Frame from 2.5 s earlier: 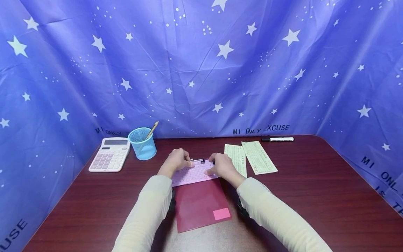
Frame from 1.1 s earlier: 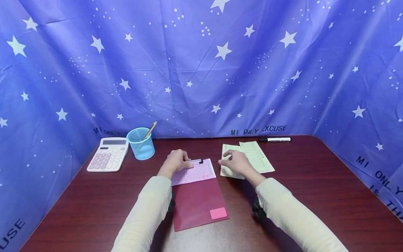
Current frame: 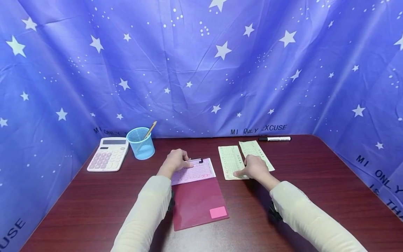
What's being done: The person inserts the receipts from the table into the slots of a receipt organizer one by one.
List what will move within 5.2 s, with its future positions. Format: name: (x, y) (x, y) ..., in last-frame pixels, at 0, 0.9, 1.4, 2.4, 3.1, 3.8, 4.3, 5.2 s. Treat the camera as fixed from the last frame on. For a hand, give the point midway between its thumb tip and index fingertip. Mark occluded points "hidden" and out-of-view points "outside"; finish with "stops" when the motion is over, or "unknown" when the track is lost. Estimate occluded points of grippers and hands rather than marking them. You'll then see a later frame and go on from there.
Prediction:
pale yellow receipt: (232, 162) (232, 162) (236, 156) (213, 171) (195, 179) (192, 180) (191, 178) (191, 174)
right hand: (244, 172) (246, 171) (251, 164) (235, 165) (214, 172) (209, 174) stops

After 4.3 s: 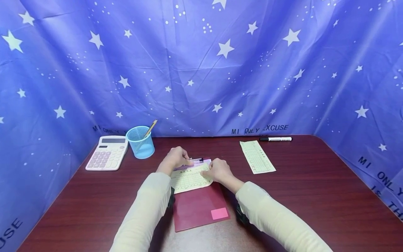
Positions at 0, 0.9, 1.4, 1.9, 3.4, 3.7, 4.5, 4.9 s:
right hand: (210, 173) (208, 173) (207, 172) (208, 171) (231, 165) (244, 162) (273, 164) (273, 171)

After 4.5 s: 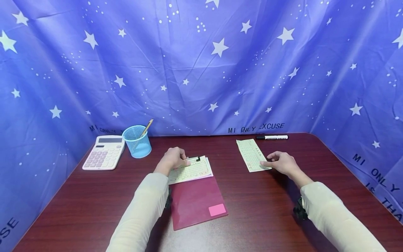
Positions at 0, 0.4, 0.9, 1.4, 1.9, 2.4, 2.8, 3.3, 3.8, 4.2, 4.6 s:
pale yellow receipt: (253, 155) (253, 155) (252, 155) (254, 152) (244, 149) (220, 159) (202, 174) (192, 176) (188, 177) stops
right hand: (268, 163) (268, 170) (267, 168) (267, 166) (264, 149) (242, 155) (222, 165) (211, 167) (207, 171) stops

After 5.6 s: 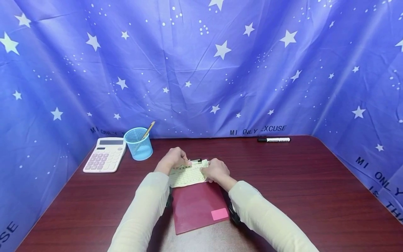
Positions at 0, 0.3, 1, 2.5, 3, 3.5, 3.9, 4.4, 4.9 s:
pale yellow receipt: (190, 175) (190, 175) (190, 174) (192, 174) (193, 174) (194, 174) (193, 174) (195, 177) (198, 178)
left hand: (191, 166) (191, 166) (191, 166) (192, 168) (192, 168) (190, 170) (186, 175) (188, 178) (185, 179)
right hand: (207, 173) (207, 172) (207, 172) (208, 173) (211, 173) (211, 172) (211, 172) (201, 168) (206, 170)

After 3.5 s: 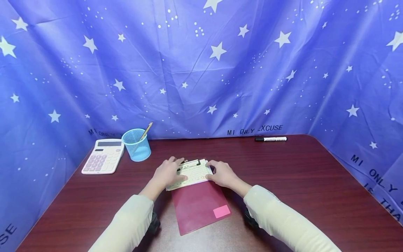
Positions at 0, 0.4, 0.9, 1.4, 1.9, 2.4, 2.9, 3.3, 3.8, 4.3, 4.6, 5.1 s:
left hand: (188, 170) (184, 175) (186, 178) (183, 179) (180, 184) (181, 186) (181, 185) (182, 180) (184, 180) (185, 180) (186, 182) (187, 199)
right hand: (209, 172) (209, 172) (199, 168) (204, 169) (205, 169) (202, 171) (199, 169) (199, 169) (200, 169) (201, 170) (210, 170) (217, 192)

